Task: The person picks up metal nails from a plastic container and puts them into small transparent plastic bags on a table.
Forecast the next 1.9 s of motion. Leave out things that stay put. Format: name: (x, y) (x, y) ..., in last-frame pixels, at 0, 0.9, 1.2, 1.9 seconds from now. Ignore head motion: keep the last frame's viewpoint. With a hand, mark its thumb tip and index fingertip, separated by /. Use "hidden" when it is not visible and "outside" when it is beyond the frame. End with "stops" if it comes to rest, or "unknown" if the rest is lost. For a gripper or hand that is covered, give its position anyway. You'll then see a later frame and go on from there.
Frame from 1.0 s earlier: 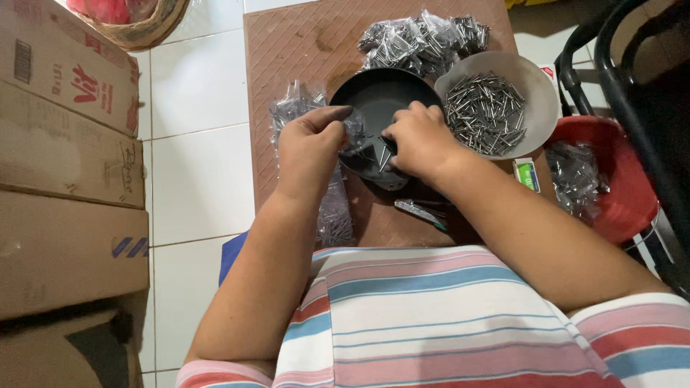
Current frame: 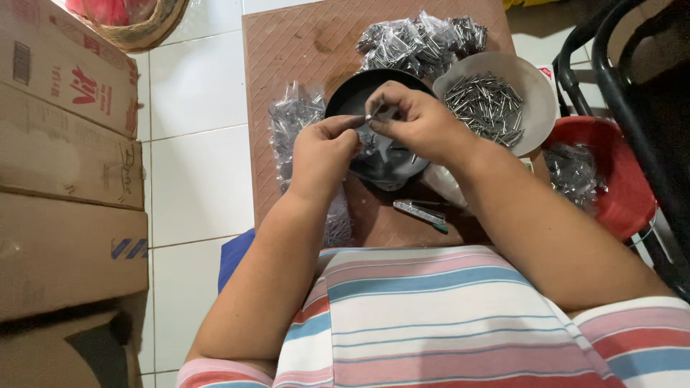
a few metal nails: hidden (397, 142) (397, 142) (372, 106)
right hand: (365, 125)/(364, 117) (423, 131)/(420, 130) (409, 143)/(416, 135) (378, 118)/(376, 113)

